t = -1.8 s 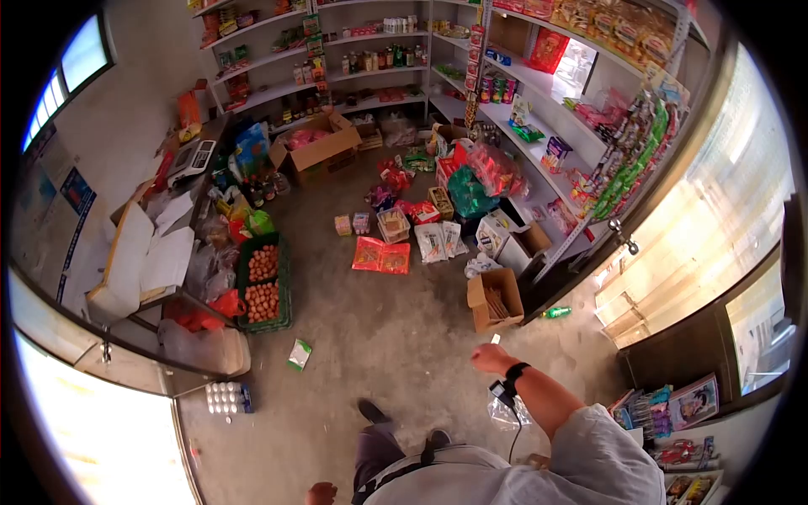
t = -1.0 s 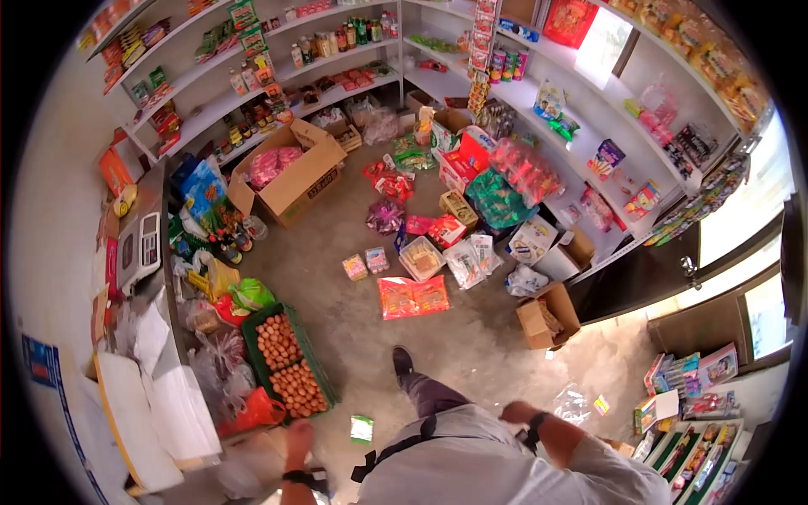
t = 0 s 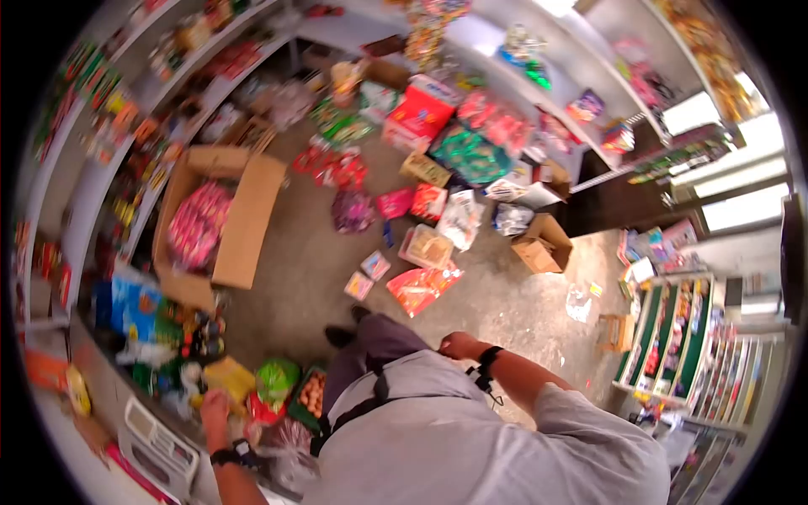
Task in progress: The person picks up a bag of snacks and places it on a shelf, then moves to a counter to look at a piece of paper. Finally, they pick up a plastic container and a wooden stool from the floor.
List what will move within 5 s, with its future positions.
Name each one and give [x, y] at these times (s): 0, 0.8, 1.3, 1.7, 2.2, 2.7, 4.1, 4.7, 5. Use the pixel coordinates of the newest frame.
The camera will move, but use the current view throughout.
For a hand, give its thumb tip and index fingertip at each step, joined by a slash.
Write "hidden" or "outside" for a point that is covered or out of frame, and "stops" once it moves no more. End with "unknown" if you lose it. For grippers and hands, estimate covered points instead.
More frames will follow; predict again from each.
clear bag of red snack packets: [495, 121] [495, 121] [495, 121] [495, 121] [495, 121] [495, 121] [487, 126] [544, 165] [528, 210]
left hand: [223, 395]/[225, 393] [284, 311]/[284, 314] [303, 246]/[302, 249] [331, 292]/[326, 293] [389, 312]/[381, 314] [334, 324]/[332, 327] [550, 341]/[541, 346] [507, 375]/[507, 371] [456, 417]/[457, 414]
right hand: [439, 352]/[444, 352] [484, 372]/[481, 375] [440, 388]/[437, 391] [484, 397]/[480, 399] [535, 369]/[532, 372] [544, 342]/[546, 345] [516, 134]/[517, 136] [570, 122]/[573, 128] [575, 174]/[576, 179]

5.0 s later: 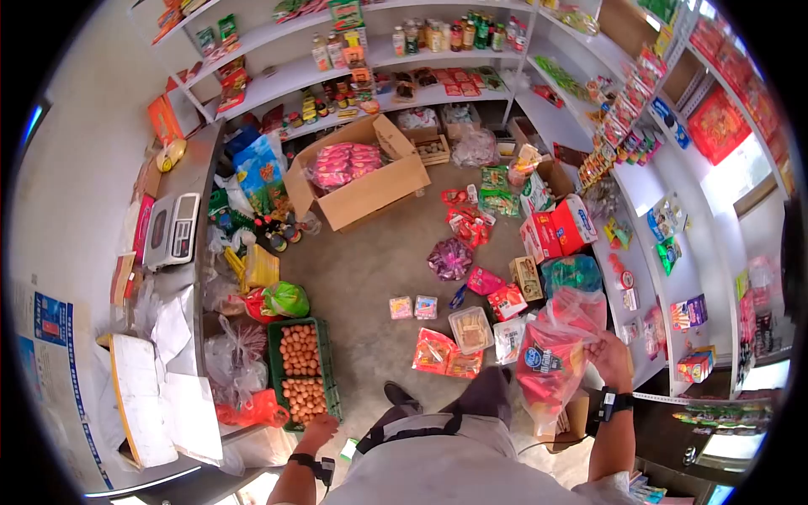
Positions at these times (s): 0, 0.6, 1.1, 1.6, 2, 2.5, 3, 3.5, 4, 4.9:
clear bag of red snack packets: [557, 353] [444, 266] [370, 187] [345, 163] [352, 147] stops
blue bag of green snack packets: [571, 274] [571, 274] [571, 274] [571, 274] [571, 274] [571, 274] [571, 274] [571, 274] [571, 274] [580, 288]
left hand: [334, 422]/[338, 423] [302, 437]/[307, 438] [249, 318]/[253, 320] [239, 256]/[241, 259] [243, 195]/[246, 197] [276, 197]/[276, 198] [319, 299]/[319, 299] [361, 277]/[360, 280] [375, 276]/[374, 280] [460, 458]/[453, 459]
right hand: [603, 333]/[600, 338] [426, 215]/[426, 222] [345, 123]/[344, 125] [327, 96]/[326, 98] [352, 187]/[359, 192] [380, 315]/[374, 322] [386, 465]/[385, 465] [404, 461]/[401, 461] [550, 420]/[545, 426] [598, 315]/[599, 319]

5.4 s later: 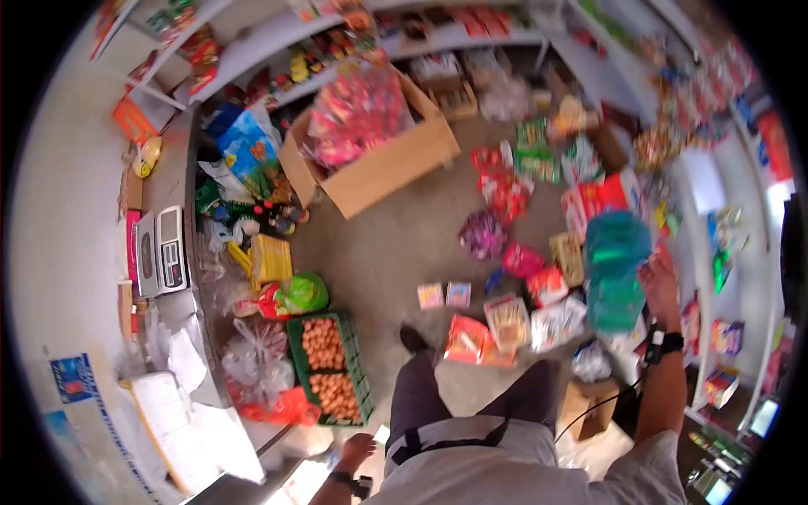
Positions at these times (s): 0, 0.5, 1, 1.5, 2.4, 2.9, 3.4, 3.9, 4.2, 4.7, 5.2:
blue bag of green snack packets: [616, 271] [373, 150] [324, 62] [329, 51] [306, 48] [306, 48] hidden hidden hidden hidden hidden
left hand: [366, 441]/[373, 440] [308, 404]/[310, 409] [250, 323]/[252, 323] [219, 235]/[221, 237] [226, 173]/[229, 172] [295, 219]/[296, 222] [351, 223]/[349, 225] [377, 238]/[376, 239] [371, 304]/[369, 305] [386, 335]/[384, 336] [382, 290]/[381, 292]
right hand: [654, 259]/[652, 260] [384, 1]/[385, 5] [332, 69]/[329, 73] [308, 54]/[312, 59] [362, 266]/[364, 275] [380, 397]/[376, 399] [343, 418]/[337, 418] [361, 427]/[355, 426] [397, 458]/[393, 456] [407, 466]/[405, 465] [401, 447]/[396, 448]

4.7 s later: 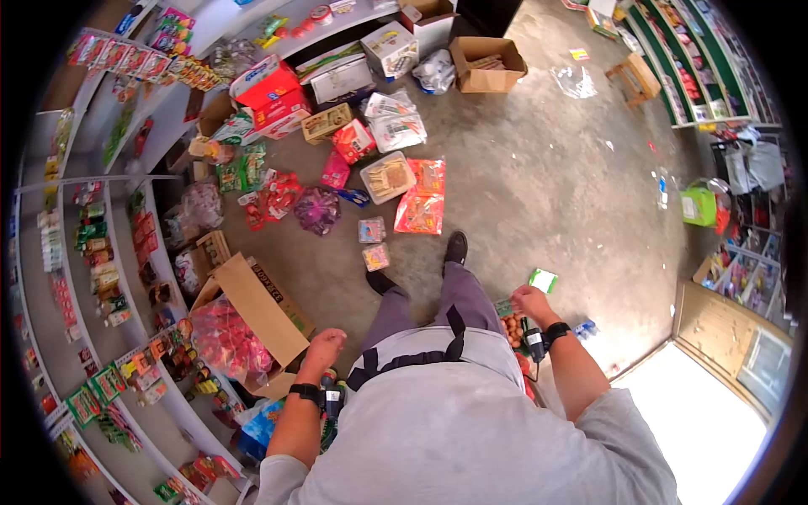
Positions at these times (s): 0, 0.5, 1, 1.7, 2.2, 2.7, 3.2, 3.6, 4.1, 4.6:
left hand: [341, 336]/[344, 336] [309, 338]/[312, 338] [302, 344]/[304, 344] [391, 311]/[391, 310] [431, 296]/[430, 293] [496, 236]/[496, 241] [576, 159]/[579, 160] [605, 105]/[605, 107] [617, 85]/[615, 89] [626, 87]/[625, 92]
right hand: [512, 297]/[513, 297] [476, 311]/[482, 313] [447, 301]/[454, 297] [561, 219]/[565, 218] [537, 219]/[536, 202] [547, 116]/[548, 119] [625, 96]/[628, 100] [637, 69]/[637, 74] [644, 67]/[639, 77] [639, 64]/[633, 67]

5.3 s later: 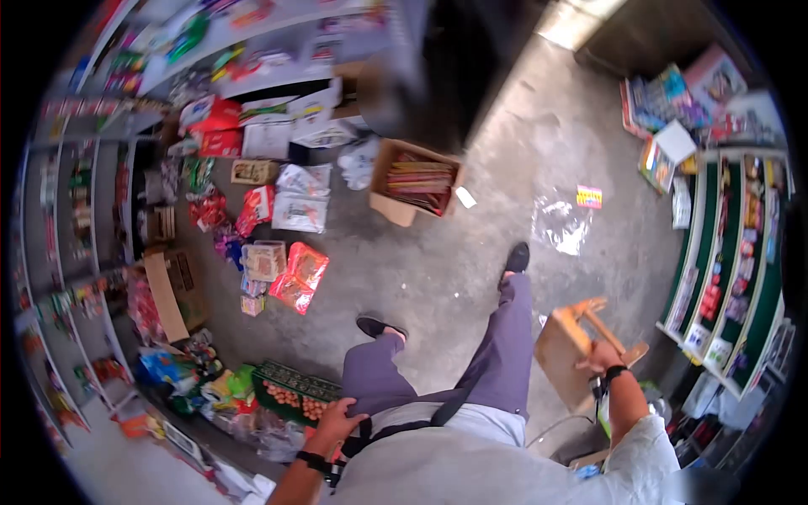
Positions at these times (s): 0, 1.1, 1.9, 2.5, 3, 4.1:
small wooden stool: [581, 351] [409, 268] [347, 264] hidden hidden [241, 224]
left hand: [359, 413]/[349, 404] [243, 340]/[242, 340] [261, 317]/[238, 323] [267, 327]/[247, 336] [263, 334]/[247, 341] [219, 267]/[221, 267]
right hand: [579, 368]/[588, 349] [348, 274]/[357, 279] [335, 218]/[344, 221] [260, 175]/[263, 169] [257, 189]/[256, 178] [244, 170]/[243, 162]

